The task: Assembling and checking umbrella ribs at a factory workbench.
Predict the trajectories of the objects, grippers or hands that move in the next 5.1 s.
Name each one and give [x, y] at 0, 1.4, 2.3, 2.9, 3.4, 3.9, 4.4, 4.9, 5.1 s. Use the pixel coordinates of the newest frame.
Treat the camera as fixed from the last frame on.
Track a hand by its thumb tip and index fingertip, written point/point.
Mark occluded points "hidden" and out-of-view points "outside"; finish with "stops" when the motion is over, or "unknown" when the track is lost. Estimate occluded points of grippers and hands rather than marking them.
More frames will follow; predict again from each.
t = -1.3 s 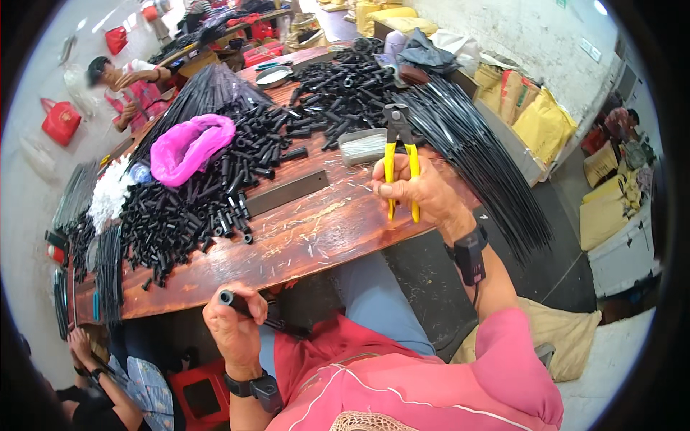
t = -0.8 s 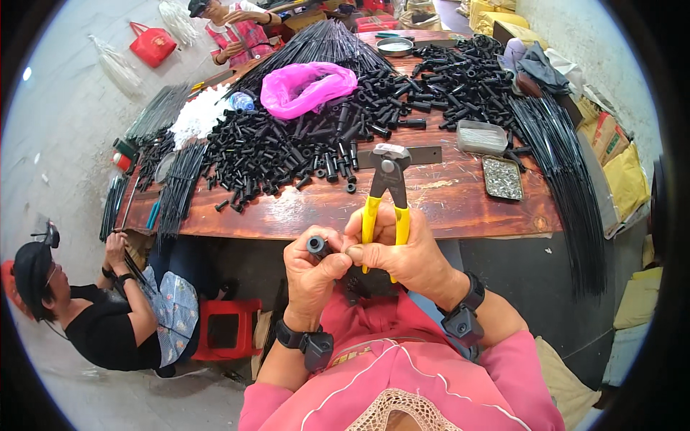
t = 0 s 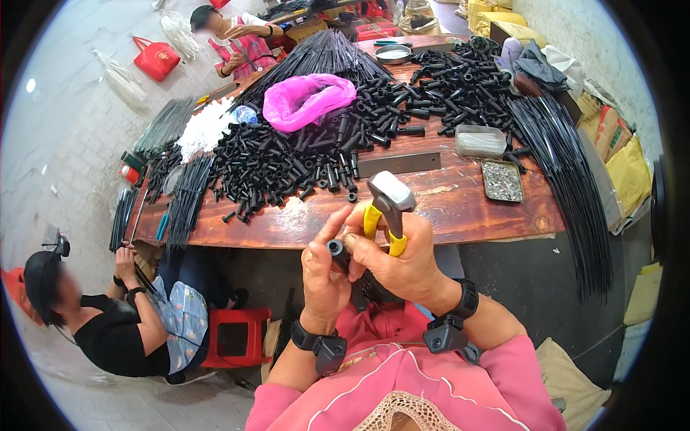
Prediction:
yellow-handled pliers: [386, 215] [366, 212] [367, 247] [366, 262] [363, 258] [356, 253] [345, 246] [474, 213] [467, 198]
umbrella rib assembly with black plastic hub: [343, 256] [338, 267] [325, 269] [324, 272] [307, 273] [311, 274] [302, 258] [122, 279] [143, 279]
left hand: [302, 244]/[343, 208] [311, 242]/[349, 214] [285, 240]/[348, 227] [292, 245]/[349, 233] [265, 249]/[337, 236] [269, 250]/[345, 241] [259, 238]/[329, 222] [100, 269]/[121, 237] [122, 271]/[160, 257]
right hand: [355, 238]/[352, 227] [351, 251]/[352, 243] [400, 250]/[381, 217] [394, 256]/[396, 241] [390, 260]/[391, 245] [387, 247]/[391, 233] [374, 243]/[375, 230] [470, 229]/[486, 216] [460, 211]/[479, 200]

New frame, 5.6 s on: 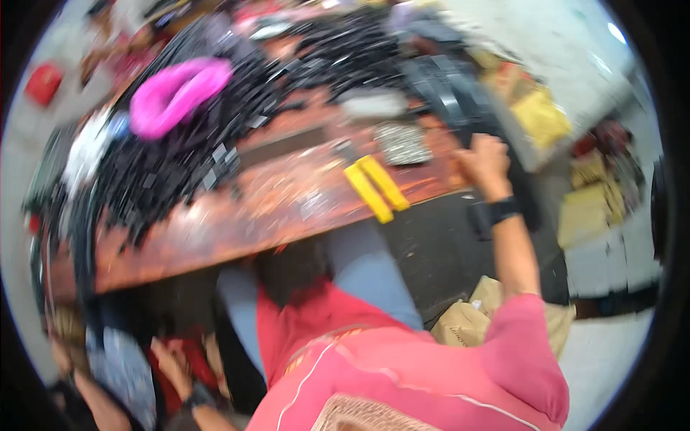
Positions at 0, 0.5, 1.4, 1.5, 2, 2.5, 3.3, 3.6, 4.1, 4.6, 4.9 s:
umbrella rib assembly with black plastic hub: [153, 349] [204, 342] [247, 364] [253, 366] [276, 374] [303, 386] hidden hidden hidden hidden hidden
bundle of black umbrella ribs: hidden hidden hidden hidden hidden hidden hidden [486, 139] [487, 123] [510, 74] [525, 60]
left hand: [151, 339]/[175, 349] [187, 330]/[212, 341] [257, 372]/[259, 370] [263, 369]/[265, 369] [285, 374]/[288, 372] [319, 384]/[322, 381] [198, 336]/[201, 331] [196, 288]/[199, 281] [206, 268]/[210, 262] [236, 249]/[241, 242] [322, 215]/[324, 207]
right hand: [462, 155]/[478, 148] [487, 135]/[494, 127] [498, 142]/[505, 133] [499, 139]/[506, 134] [511, 114]/[521, 117] [500, 120]/[510, 126] [484, 125]/[493, 128] [480, 156]/[488, 152] [496, 140]/[495, 136] [512, 90]/[512, 96] [521, 46]/[512, 56]

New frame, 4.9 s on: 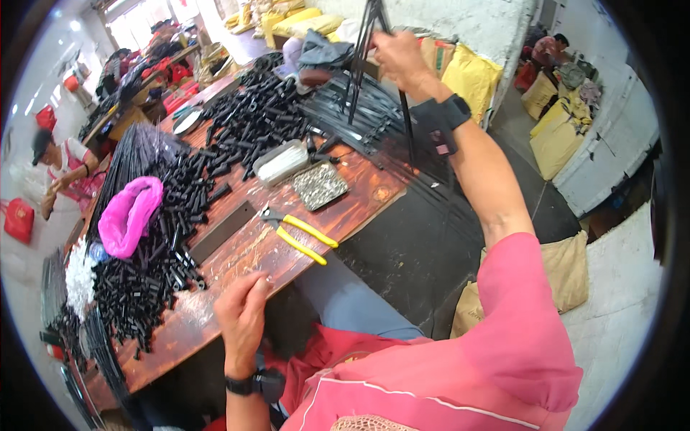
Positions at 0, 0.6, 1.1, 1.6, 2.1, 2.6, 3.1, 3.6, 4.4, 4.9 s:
bundle of black umbrella ribs: [386, 43] [368, 82] [191, 214] [143, 313] [131, 308] [137, 288] [147, 285] [156, 283] [131, 315] [136, 311]
left hand: [261, 283]/[262, 276] [338, 253]/[335, 235] [308, 346]/[311, 340] [150, 315]/[140, 274] [137, 314]/[133, 266] [143, 298]/[141, 245] [153, 291]/[163, 240] unknown
right hand: [373, 33]/[371, 49] [356, 103]/[355, 119] [274, 207]/[270, 191] [266, 352]/[266, 341] [245, 369]/[243, 361] [229, 332]/[231, 326] [228, 325]/[237, 320] [228, 330]/[235, 326] [419, 192]/[420, 189] [427, 140]/[431, 150]

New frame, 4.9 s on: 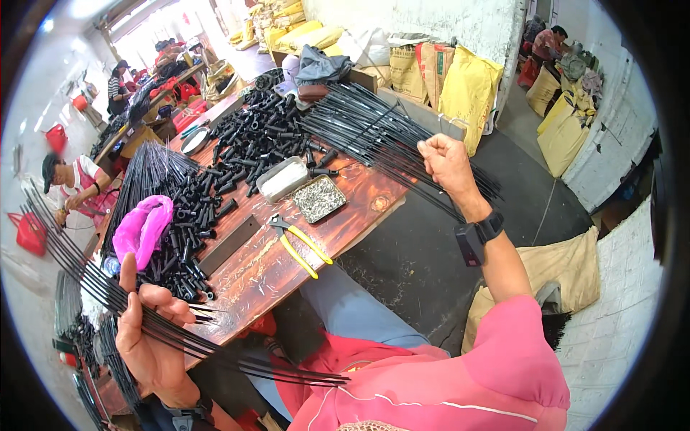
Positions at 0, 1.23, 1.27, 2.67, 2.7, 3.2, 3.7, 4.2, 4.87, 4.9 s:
bundle of black umbrella ribs: [146, 318] [188, 297] [182, 295] [203, 285] [205, 285] [216, 318] [236, 315] [229, 307] [219, 299] [217, 299]
left hand: [125, 296]/[128, 255] [169, 284]/[187, 247] [170, 284]/[188, 248] [266, 321]/[275, 304] [269, 321]/[277, 305] [278, 332]/[277, 311] [228, 320]/[208, 281] [194, 285]/[198, 259] [199, 282]/[206, 268] [197, 284]/[204, 270]
right hand: [418, 148]/[423, 158] [250, 350]/[231, 341] [251, 348]/[232, 338] [285, 345]/[257, 318] [285, 344]/[258, 318] [294, 333]/[289, 329] [297, 325]/[284, 319] [300, 327]/[292, 323] [295, 296]/[300, 292] [283, 285]/[289, 282]

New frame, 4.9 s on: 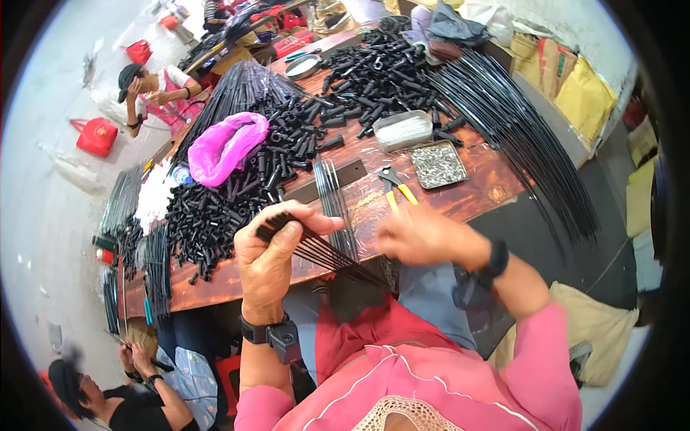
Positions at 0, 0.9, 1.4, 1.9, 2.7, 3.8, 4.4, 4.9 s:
bundle of black umbrella ribs: [315, 248] [311, 245] [309, 246] [305, 249] [311, 250] [320, 242] [329, 256] [332, 250]
single black umbrella rib: hidden hidden hidden hidden [342, 194] [354, 138] [313, 47] [442, 175]
left hand: [295, 225]/[308, 209] [291, 238]/[299, 219] [297, 241]/[308, 226] [300, 248]/[312, 233] [302, 245]/[313, 231] [308, 210]/[321, 193] [335, 223]/[314, 165] [308, 206]/[314, 183]
right hand: [381, 245]/[385, 242] [317, 182]/[327, 183] [318, 168]/[322, 174] [322, 158]/[321, 169] [326, 161]/[326, 155] [348, 82]/[344, 83] outside unknown

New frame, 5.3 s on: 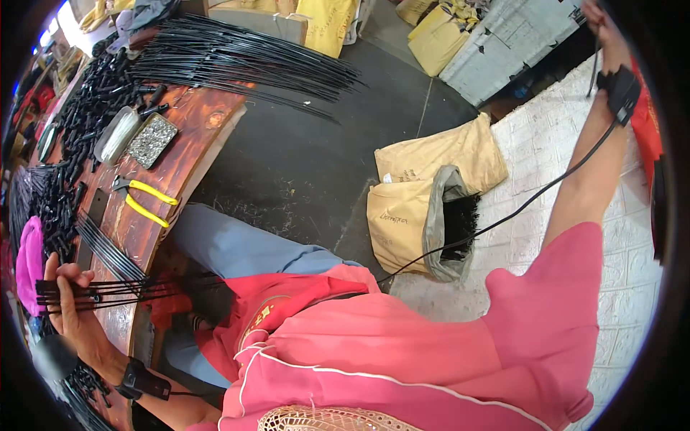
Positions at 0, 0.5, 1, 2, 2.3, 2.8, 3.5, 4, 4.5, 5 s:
bundle of black umbrella ribs: [113, 293] [120, 295] [123, 306] [118, 305] [117, 304] [141, 304] [200, 265] hidden hidden hidden
single black umbrella rib: [278, 173] [360, 194] [397, 230] [337, 252] stops
left hand: [61, 279]/[57, 254] [57, 293]/[54, 268] [50, 306]/[47, 285] [41, 298]/[42, 278] [41, 297]/[42, 278] [44, 284]/[53, 277] [147, 138]/[146, 138] [225, 99]/[219, 101] [235, 101]/[230, 103] [237, 102]/[231, 104]

